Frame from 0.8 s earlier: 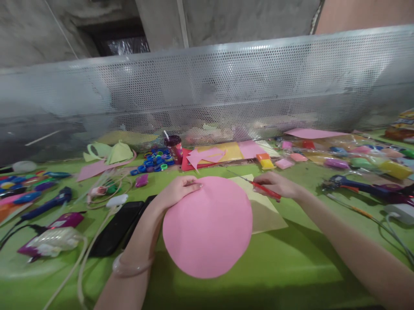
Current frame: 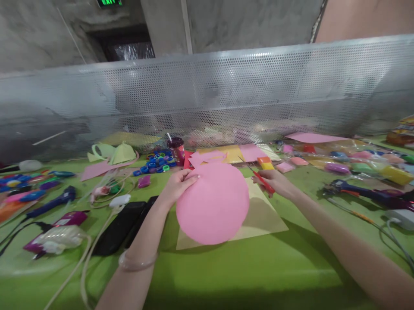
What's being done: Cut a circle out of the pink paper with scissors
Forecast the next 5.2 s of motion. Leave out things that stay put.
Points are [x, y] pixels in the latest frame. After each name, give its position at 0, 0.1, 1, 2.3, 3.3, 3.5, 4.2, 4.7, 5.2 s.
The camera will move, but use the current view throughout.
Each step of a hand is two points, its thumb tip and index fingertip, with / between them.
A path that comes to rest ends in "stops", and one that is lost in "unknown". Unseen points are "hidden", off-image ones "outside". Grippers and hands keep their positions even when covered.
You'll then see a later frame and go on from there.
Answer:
pink paper circle: [213, 203] [214, 203] [203, 231] [275, 284] [290, 282] [257, 253] [213, 207] [209, 206] [205, 193]
red-handled scissors: [258, 177] [257, 176] [264, 168] [303, 129] [335, 100] [367, 88] [246, 170] [241, 179] [240, 181]
pale yellow paper sheet: [249, 217] [249, 217] [249, 217] [303, 231] [346, 235] [311, 216] [244, 205] [240, 208] [230, 216]
left hand: [200, 176]/[199, 178] [201, 177]/[199, 179] [201, 202]/[200, 195] [254, 233]/[247, 195] [268, 233]/[257, 224] [237, 211]/[232, 197] [203, 185]/[203, 174] [199, 177]/[201, 172] [194, 178]/[193, 176]
right hand: [252, 177]/[258, 183] [250, 179]/[253, 180] [263, 177]/[264, 176] [300, 139]/[303, 140] [327, 116]/[339, 117] [341, 111]/[356, 109] [243, 176]/[245, 174] [236, 187]/[238, 184] [235, 189]/[236, 186]

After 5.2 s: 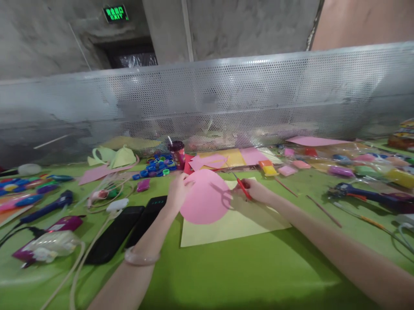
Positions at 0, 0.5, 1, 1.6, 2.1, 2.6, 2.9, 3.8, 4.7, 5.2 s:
pink paper circle: [205, 197] [214, 204] [219, 193] [212, 184] stops
red-handled scissors: [241, 184] [243, 177] [251, 173] [249, 177] stops
left hand: [194, 181]/[192, 179] [202, 180]/[202, 183] [200, 178]/[198, 180] [191, 172]/[190, 173] stops
right hand: [236, 192]/[237, 190] [234, 185]/[235, 185] [241, 178]/[245, 178] [245, 184]/[248, 185] [247, 187]/[249, 187] stops

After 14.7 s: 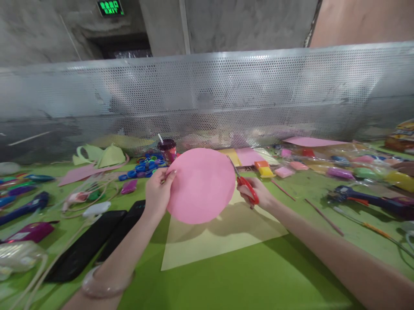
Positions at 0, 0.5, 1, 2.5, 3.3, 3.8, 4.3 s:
pink paper circle: [201, 186] [199, 185] [199, 186] [200, 187] [201, 188] [195, 178] [213, 190]
red-handled scissors: [241, 181] [240, 182] [242, 180] [241, 182] [242, 182] [247, 175] [251, 169]
left hand: [176, 170]/[176, 172] [174, 170]/[174, 171] [174, 170]/[174, 171] [176, 171]/[176, 171] [176, 171]/[175, 171] [167, 169]/[166, 165] [194, 187]/[196, 183]
right hand: [238, 189]/[244, 191] [237, 189]/[244, 191] [237, 186]/[245, 190] [238, 190]/[244, 192] [238, 189]/[242, 191] [238, 178]/[244, 182] [240, 177]/[241, 172]

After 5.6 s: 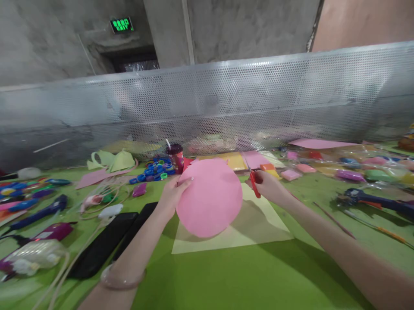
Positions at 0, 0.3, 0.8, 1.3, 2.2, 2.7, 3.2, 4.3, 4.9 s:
red-handled scissors: [252, 178] [249, 181] [250, 187] stops
right hand: [247, 182]/[250, 183] [243, 185]/[246, 185] [246, 191]/[250, 193] [245, 193]/[248, 195] [247, 193]/[249, 196] stops

